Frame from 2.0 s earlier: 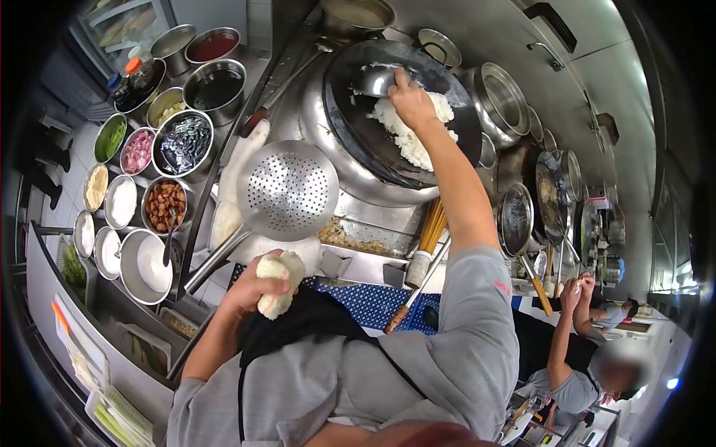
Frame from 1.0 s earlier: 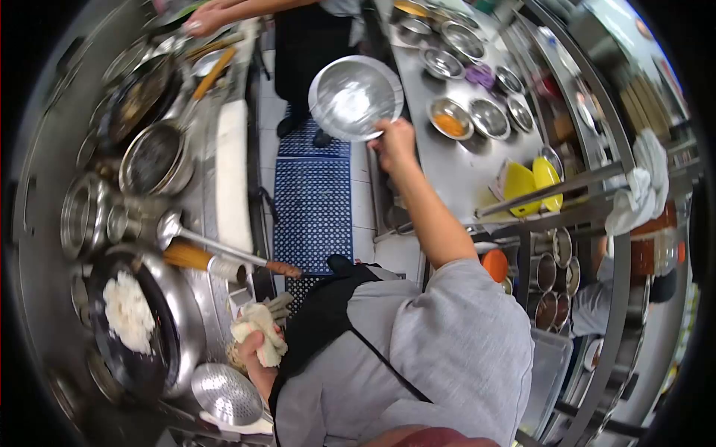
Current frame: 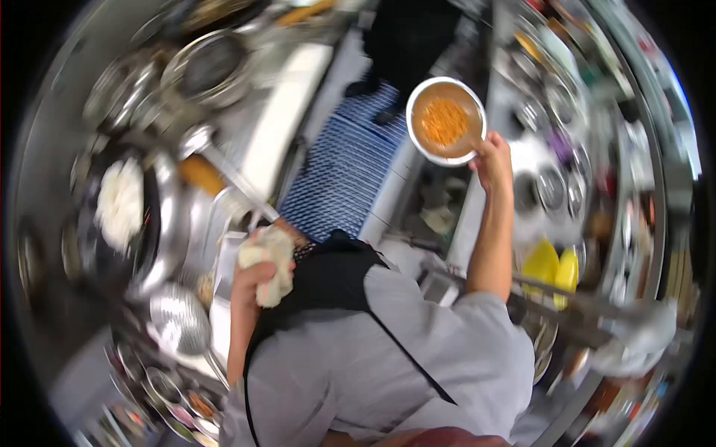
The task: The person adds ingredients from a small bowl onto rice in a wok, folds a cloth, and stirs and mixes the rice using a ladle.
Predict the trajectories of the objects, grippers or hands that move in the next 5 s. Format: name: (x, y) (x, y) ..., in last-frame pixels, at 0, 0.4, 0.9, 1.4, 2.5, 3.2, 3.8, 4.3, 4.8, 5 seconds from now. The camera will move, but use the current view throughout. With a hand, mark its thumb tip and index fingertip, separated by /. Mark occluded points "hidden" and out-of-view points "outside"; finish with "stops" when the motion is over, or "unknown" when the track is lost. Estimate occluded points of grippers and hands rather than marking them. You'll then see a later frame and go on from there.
small steel bowl for orange bits: (445, 121) (120, 185) (61, 237) (90, 266) (526, 155) hidden hidden hidden hidden hidden
white cloth: (268, 265) (211, 338) (207, 370) (199, 370) (258, 260) (184, 286) (141, 264) stops
steel ladle with wooden handle: (242, 184) (242, 184) (242, 184) (242, 184) (242, 184) (228, 178) (128, 217) (127, 220) (140, 191) (130, 195)
left hand: (270, 270)/(269, 233) (210, 344)/(204, 311) (200, 374)/(197, 349) (195, 373)/(191, 351) (254, 262)/(260, 236) (177, 281)/(176, 269) (130, 261)/(133, 259) stops
right hand: (472, 141)/(476, 136) (130, 166)/(139, 167) (80, 224)/(76, 224) (97, 252)/(94, 250) (549, 177)/(541, 175) (283, 224)/(280, 220) (148, 222)/(128, 218) (140, 228)/(120, 222) (162, 189)/(138, 190) (141, 203)/(119, 199)

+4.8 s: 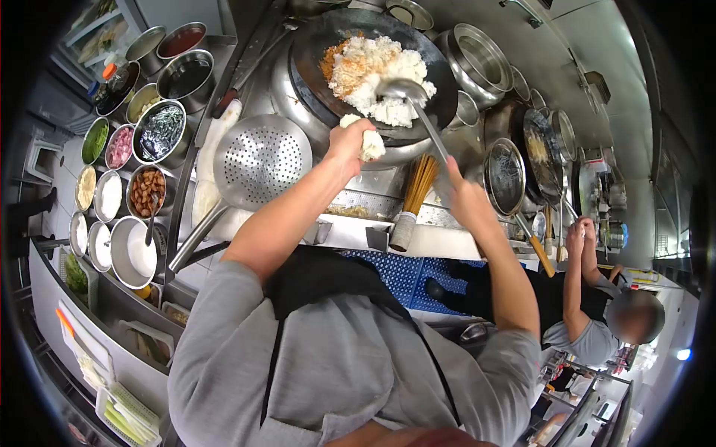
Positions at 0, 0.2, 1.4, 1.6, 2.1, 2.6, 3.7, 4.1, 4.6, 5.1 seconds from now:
white cloth: (366, 139) (366, 140) (366, 139) (366, 139) (367, 140) (367, 140) (368, 148) (357, 148) (360, 166) (361, 137)
steel ladle with wooden handle: (437, 145) (436, 133) (423, 127) (451, 162) (434, 132) (438, 134) (438, 175) (438, 202) (436, 185) (424, 150)
black wok with rice: (375, 74) (374, 72) (374, 72) (374, 72) (374, 72) (374, 73) (377, 80) (379, 81) (374, 90) (373, 71)
left hand: (373, 125)/(371, 126) (373, 126)/(370, 127) (373, 125)/(371, 127) (373, 125)/(372, 128) (373, 126)/(372, 128) (373, 126)/(372, 126) (374, 139)/(374, 136) (363, 138)/(365, 139) (364, 156)/(363, 152) (368, 125)/(367, 125)
right hand: (458, 195)/(455, 161) (448, 169)/(451, 135) (444, 172)/(438, 134) (464, 212)/(468, 168) (440, 176)/(444, 140) (443, 170)/(448, 145) (456, 217)/(456, 181) (458, 250)/(453, 210) (449, 231)/(451, 194) (433, 187)/(437, 155)

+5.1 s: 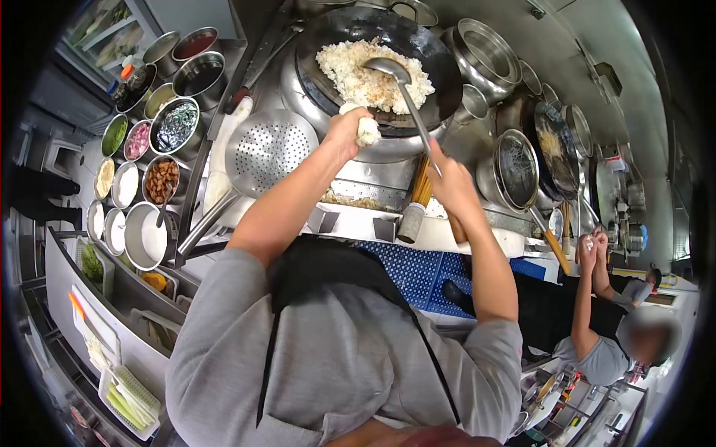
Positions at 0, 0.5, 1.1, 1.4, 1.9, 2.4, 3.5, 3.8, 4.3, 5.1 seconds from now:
white cloth: (364, 126) (370, 125) (360, 136) (348, 176) (361, 124) (362, 124) (356, 140) (354, 167) (357, 134) (354, 120)
steel ladle with wooden handle: (425, 136) (449, 190) (437, 190) (432, 146) (451, 143) (405, 106) (436, 189) (419, 149) (452, 191) (435, 36)
black wok with rice: (378, 67) (378, 73) (379, 77) (379, 83) (376, 67) (373, 66) (385, 80) (388, 88) (379, 79) (368, 66)
left hand: (370, 114)/(369, 114) (371, 110)/(370, 110) (364, 124)/(365, 124) (359, 156)/(358, 152) (365, 113)/(364, 112) (367, 112)/(367, 114) (362, 127)/(362, 127) (362, 155)/(360, 150) (363, 123)/(361, 124) (360, 109)/(358, 111)
right hand: (434, 172)/(437, 140) (468, 232)/(460, 192) (459, 234)/(455, 196) (440, 187)/(442, 153) (455, 184)/(461, 157) (426, 133)/(411, 100) (453, 227)/(449, 187) (431, 190)/(432, 157) (463, 220)/(460, 181) outside/(473, 7)

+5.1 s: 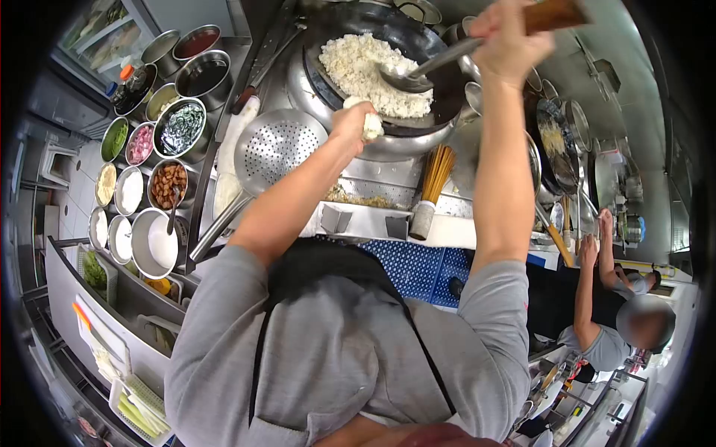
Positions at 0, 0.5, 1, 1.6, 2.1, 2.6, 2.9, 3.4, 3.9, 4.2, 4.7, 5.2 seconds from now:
white cloth: (368, 121) (368, 122) (367, 123) (364, 123) (366, 120) (336, 206) (348, 167) (374, 154) (372, 144) (368, 154) (359, 119) (322, 170)
steel ladle with wooden handle: (464, 47) (431, 40) (438, 47) (489, 78) (468, 76) (484, 44) (478, 58) (480, 114) (481, 70) (498, 66) (446, 78) (454, 37)
black wok with rice: (383, 67) (375, 61) (384, 65) (396, 69) (399, 76) (368, 107) (385, 83) (379, 93) (391, 81) (390, 82) (384, 65) (396, 63)
left hand: (374, 110)/(372, 112) (375, 110)/(374, 112) (375, 109)/(373, 112) (373, 110)/(370, 111) (372, 102)/(373, 104) (346, 175)/(346, 171) (356, 159)/(356, 154) (375, 134)/(379, 135) (378, 135)/(379, 133) (372, 143)/(368, 140) (368, 110)/(366, 111) (334, 172)/(332, 154)
right hand: (497, 1)/(502, 22) outside/(470, 28) (456, 7)/(462, 27) (523, 30)/(530, 55) (508, 42)/(514, 54) outside (522, 5)/(528, 25) (526, 66)/(526, 100) outside/(539, 18) outside/(553, 21) (473, 47)/(478, 65) outside/(474, 2)

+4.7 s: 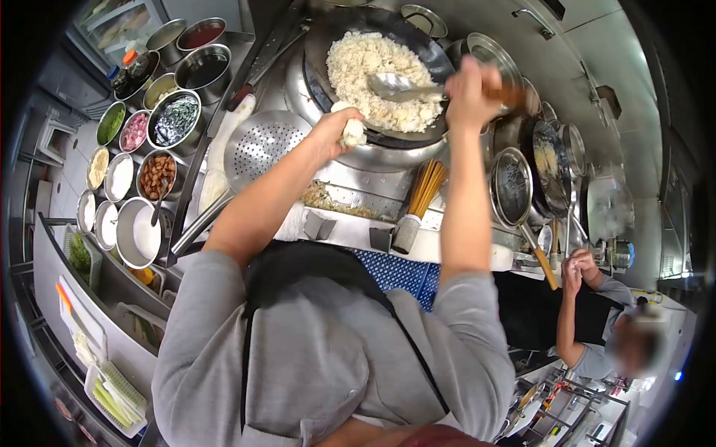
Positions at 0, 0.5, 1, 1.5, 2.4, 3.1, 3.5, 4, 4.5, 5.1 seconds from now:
white cloth: (351, 126) (309, 175) (335, 148) (374, 143) (369, 162) (371, 161) (367, 158) (360, 170) (294, 165) (306, 162)
steel ladle with wooden handle: (441, 92) (449, 51) (465, 58) (429, 82) (483, 77) (434, 47) (429, 57) (438, 40) (422, 63) (419, 141)
left hand: (361, 118)/(359, 119) (320, 178)/(321, 160) (345, 161)/(343, 138) (367, 152)/(376, 128) (361, 170)/(372, 151) (363, 166)/(372, 144) (375, 176)/(370, 147) (372, 189)/(368, 159) (309, 175)/(312, 154) (286, 136)/(317, 139)
right hand: (472, 62)/(475, 81) outside/(478, 16) (484, 8)/(490, 34) (451, 37)/(458, 62) (538, 48)/(539, 59) (458, 1)/(464, 15) (438, 6)/(447, 27) outside/(456, 16) (435, 16)/(442, 31) (402, 191)/(397, 188)

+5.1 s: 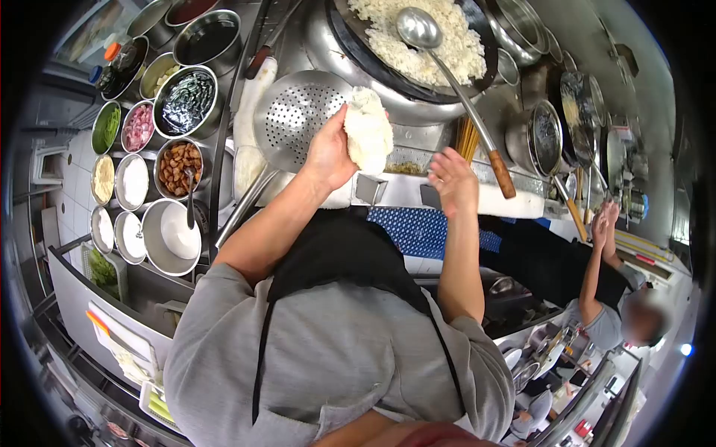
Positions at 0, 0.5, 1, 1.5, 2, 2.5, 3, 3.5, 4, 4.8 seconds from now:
white cloth: (367, 130) (410, 196) (409, 230) (406, 208) (393, 202) (405, 209) (350, 158) (405, 87) (409, 85) (410, 112)
steel ladle with wooden handle: (461, 95) (461, 95) (461, 95) (461, 95) (461, 95) (461, 95) (461, 95) (522, 51) (503, 64) (515, 30)
left hand: (340, 103)/(375, 103) (401, 188)/(401, 173) (393, 221)/(397, 206) (340, 191)/(344, 184) (381, 197)/(387, 186) (394, 182)/(386, 179) (365, 151)/(366, 147) (411, 66)/(419, 81) (417, 71)/(416, 76) (414, 104)/(414, 107)
right hand: (460, 152)/(451, 147) (425, 198)/(437, 172) (432, 224)/(422, 210) (469, 198)/(463, 197) (433, 213)/(437, 196) (441, 182)/(414, 194) (485, 158)/(489, 149) (593, 31)/(584, 52) (579, 60)/(577, 81) (606, 27)/(607, 41)

